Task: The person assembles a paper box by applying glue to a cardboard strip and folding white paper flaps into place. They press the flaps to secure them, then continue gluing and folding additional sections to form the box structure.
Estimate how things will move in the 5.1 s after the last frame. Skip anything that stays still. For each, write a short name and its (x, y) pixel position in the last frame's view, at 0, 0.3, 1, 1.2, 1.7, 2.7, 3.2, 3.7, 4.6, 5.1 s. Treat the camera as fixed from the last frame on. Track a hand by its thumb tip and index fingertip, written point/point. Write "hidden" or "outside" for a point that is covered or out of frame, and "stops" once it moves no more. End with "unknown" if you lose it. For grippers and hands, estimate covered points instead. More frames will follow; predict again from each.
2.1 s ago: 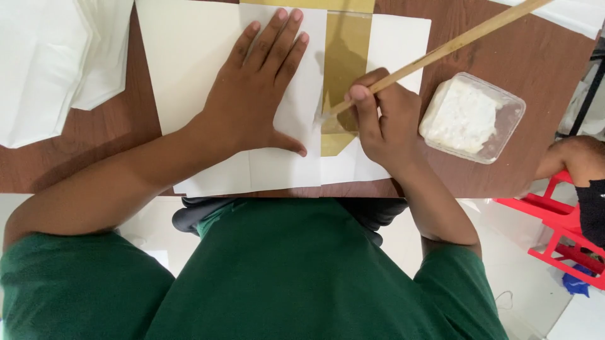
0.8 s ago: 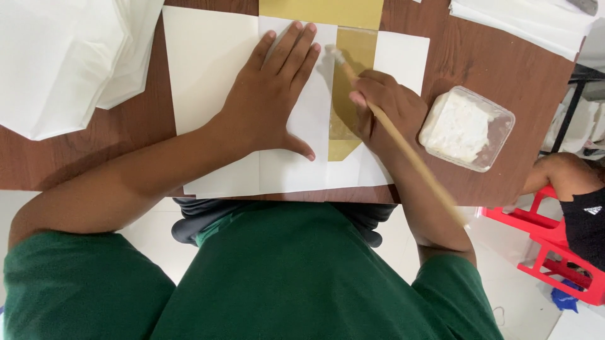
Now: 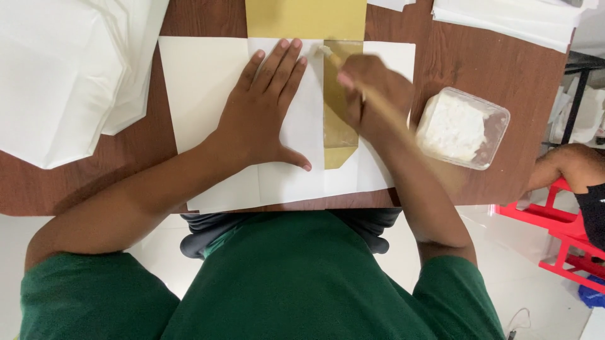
wooden-handled glue brush: (389, 115) (397, 191) (435, 164) (443, 105) (417, 229) (406, 231) (447, 225) (475, 211) (485, 145) (479, 132)
left hand: (311, 171)/(303, 57) (311, 170)/(304, 58) (313, 171)/(305, 57) (311, 171)/(304, 56) (314, 170)/(306, 58) (316, 169)/(307, 57) (314, 168)/(308, 60) (326, 147)/(312, 62) (463, 113)/(453, 123) (435, 159)/(471, 103)
right hand: (344, 83)/(346, 76) (347, 155)/(349, 153) (356, 161)/(353, 167) (370, 127)/(355, 139) (357, 194)/(352, 187) (351, 189)/(345, 180) (388, 202)/(375, 194) (435, 193)/(413, 183) (526, 163)/(532, 165) (517, 156)/(520, 161)

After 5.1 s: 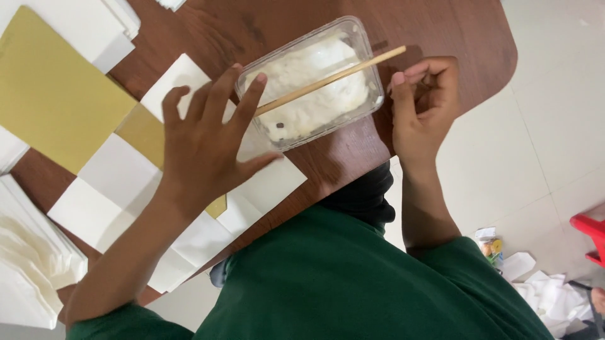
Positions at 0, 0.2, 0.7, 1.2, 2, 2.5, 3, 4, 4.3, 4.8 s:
wooden-handled glue brush: (317, 86) (312, 81) (308, 64) stops
clear plastic tub of white glue: (310, 83) (309, 79) (320, 67) stops
thin white folded paper sheet: (151, 194) (151, 194) (151, 194) (151, 194) (155, 208) (141, 220) (144, 219) (147, 213) (121, 237) (145, 212)
left hand: (293, 152)/(259, 77) (292, 151)/(256, 70) (128, 161)/(81, 126) (133, 197)/(87, 171) (151, 184)/(88, 163) (151, 183)/(98, 180) (159, 189)/(100, 171) (155, 190)/(87, 169) (149, 201)/(94, 162) (170, 208)/(99, 156)
right hand: (400, 71)/(409, 75) (392, 77)/(402, 84) (304, 184)/(306, 188) (222, 210)/(228, 170) (176, 198)/(179, 176) (154, 200)/(157, 165) (137, 199)/(143, 202) (149, 192)/(156, 197) (120, 217)/(123, 209) (212, 249)/(207, 247)

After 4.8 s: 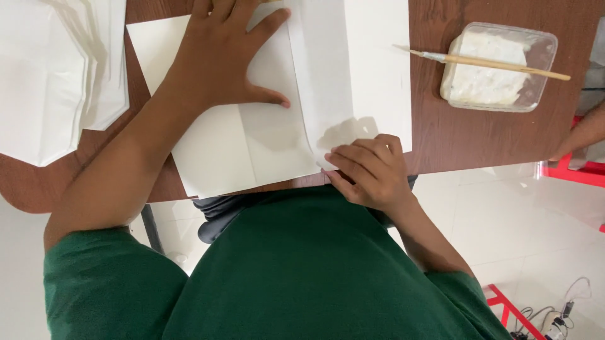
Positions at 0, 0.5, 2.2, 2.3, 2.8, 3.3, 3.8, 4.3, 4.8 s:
left hand: (290, 107)/(280, 12) (290, 107)/(280, 10) (278, 107)/(270, 38) (290, 157)/(283, 84) (275, 171)/(279, 153) (291, 173)/(286, 155) (289, 173)/(285, 163) (284, 175)/(280, 178) (285, 168)/(299, 151)
right hand: (324, 165)/(331, 158) (312, 164)/(318, 165) (345, 198)/(326, 175) (358, 171)/(338, 161) (362, 127)/(349, 127) stops

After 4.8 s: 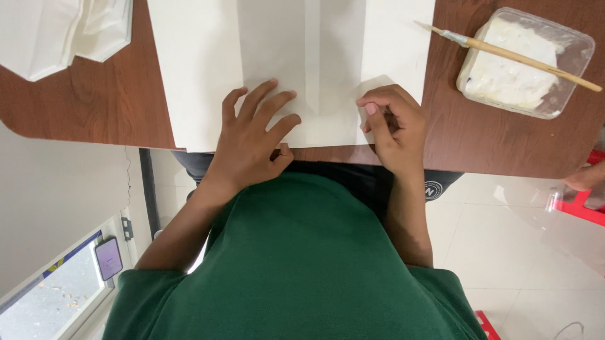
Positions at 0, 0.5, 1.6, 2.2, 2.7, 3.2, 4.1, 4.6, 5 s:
thin white folded paper sheet: (302, 47) (300, 45) (296, 46) (288, 51) (292, 50) (297, 50) (287, 24) (294, 19) (297, 14)
left hand: (283, 136)/(300, 120) (266, 136)/(288, 112) (281, 144)/(275, 132) (244, 117)/(267, 107) (245, 104)/(269, 83) (279, 95)/(285, 62) (302, 60)/(290, 46) (300, 51)/(283, 48) (298, 32)/(295, 37)
right hand: (372, 100)/(359, 103) (372, 100)/(359, 102) (376, 100)/(361, 102) (375, 100)/(362, 104) (373, 99)/(359, 102) (337, 89)/(337, 86) (310, 51)/(319, 61) (315, 39)/(322, 48) (318, 34)/(322, 44)

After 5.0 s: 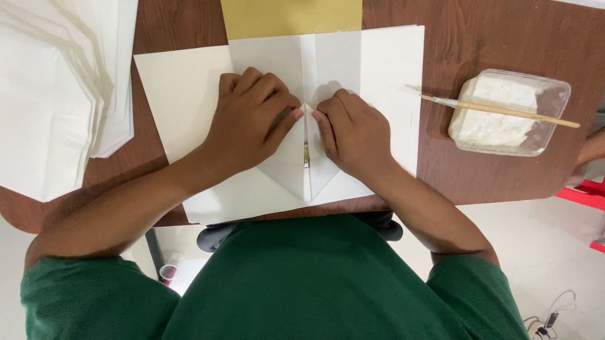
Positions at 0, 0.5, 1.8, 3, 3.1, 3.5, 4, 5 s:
left hand: (297, 109)/(294, 110) (301, 98)/(296, 106) (303, 104)/(285, 104) (285, 138)/(271, 134) (285, 136)/(271, 134) (283, 137)/(276, 136) (295, 143)/(275, 137) (301, 137)/(284, 138)
right hand: (317, 110)/(321, 113) (317, 108)/(319, 111) (352, 191)/(324, 201) (315, 129)/(336, 127) (317, 133)/(329, 120) (319, 131)/(332, 138) (324, 148)/(319, 154) (308, 146)/(305, 129)

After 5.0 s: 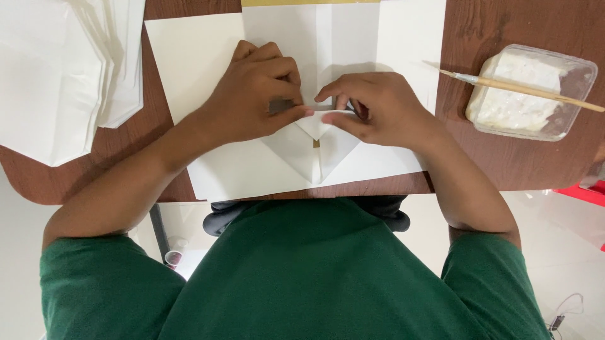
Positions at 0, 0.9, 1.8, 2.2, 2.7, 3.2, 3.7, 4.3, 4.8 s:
wooden-handled glue brush: (516, 88) (516, 88) (516, 88) (516, 88) (531, 90) outside outside (579, 232) (581, 232)
clear plastic tub of white glue: (530, 93) (530, 93) (530, 93) (530, 93) (530, 93) (530, 93) (531, 100) (522, 109) (517, 105)
left hand: (316, 112)/(298, 113) (310, 104)/(298, 86) (305, 111)/(326, 70) (304, 109)/(315, 74) (301, 109)/(320, 74) (385, 104)/(406, 62) (491, 153)/(580, 41) (503, 134)/(562, 73) (485, 139)/(559, 70)
right hand: (323, 121)/(321, 103) (332, 103)/(333, 95) (304, 160)/(283, 122) (306, 228)/(282, 167) (515, 103)/(532, 77) outside outside outside/(577, 145) outside/(562, 143)

